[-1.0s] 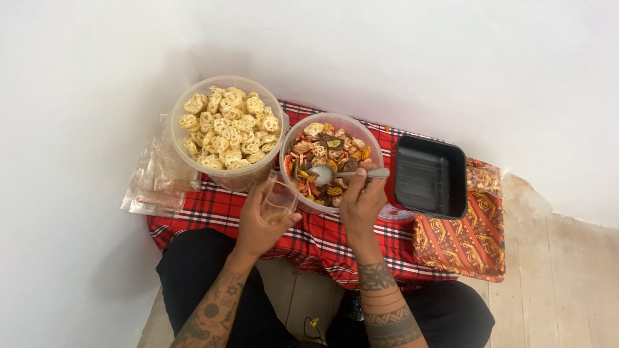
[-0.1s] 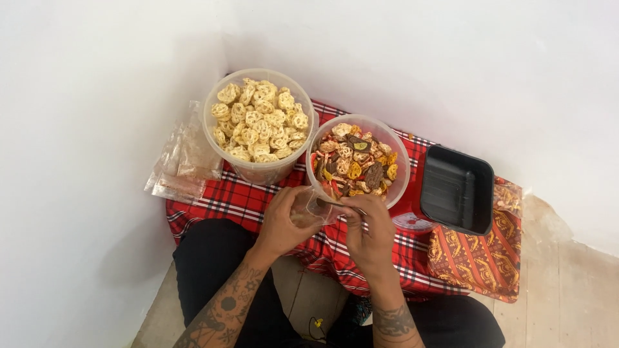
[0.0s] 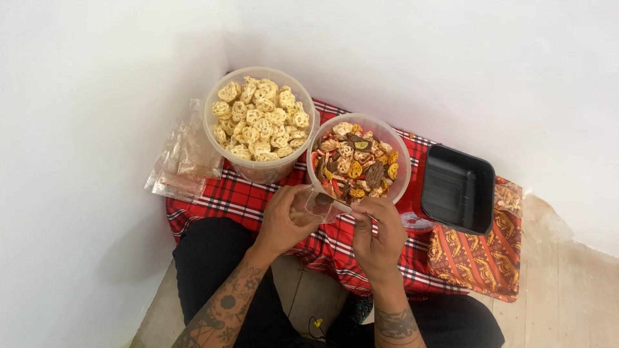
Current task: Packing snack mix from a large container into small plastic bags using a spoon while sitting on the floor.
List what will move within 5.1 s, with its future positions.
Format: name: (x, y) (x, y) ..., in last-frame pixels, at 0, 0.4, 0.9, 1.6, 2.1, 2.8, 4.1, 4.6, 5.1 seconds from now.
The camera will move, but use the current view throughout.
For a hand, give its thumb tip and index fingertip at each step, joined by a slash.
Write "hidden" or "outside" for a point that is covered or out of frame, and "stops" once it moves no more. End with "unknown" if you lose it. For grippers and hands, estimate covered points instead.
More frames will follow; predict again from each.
metal spoon: (344, 205) (335, 206) (338, 204) (327, 206) (356, 199) (335, 218) (364, 206) (362, 210) (360, 215)
left hand: (325, 219)/(309, 188) (320, 218)/(308, 189) (320, 218)/(306, 188) (320, 222)/(308, 190) (290, 188)/(295, 176) (282, 186)/(295, 189) (282, 191)/(292, 186) stops
right hand: (357, 207)/(351, 205) (343, 208)/(340, 203) (354, 209)/(343, 206) (342, 202)/(335, 199) (381, 200)/(374, 195) (345, 228)/(342, 220) (399, 218)/(396, 211) (402, 221)/(392, 215) (387, 225)/(384, 216)

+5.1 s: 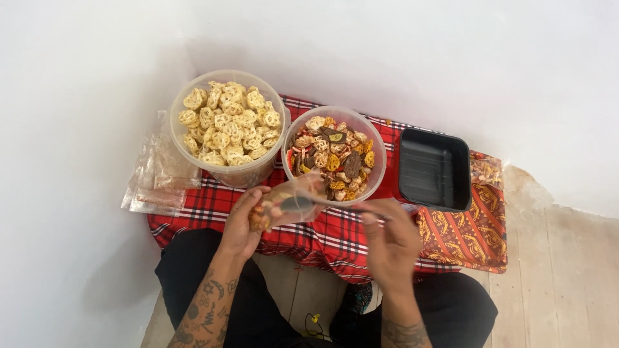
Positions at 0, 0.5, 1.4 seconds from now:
metal spoon: (335, 206) (373, 189) (358, 188)
right hand: (362, 212)/(358, 204) (383, 189)/(376, 184) (369, 186)/(362, 183)

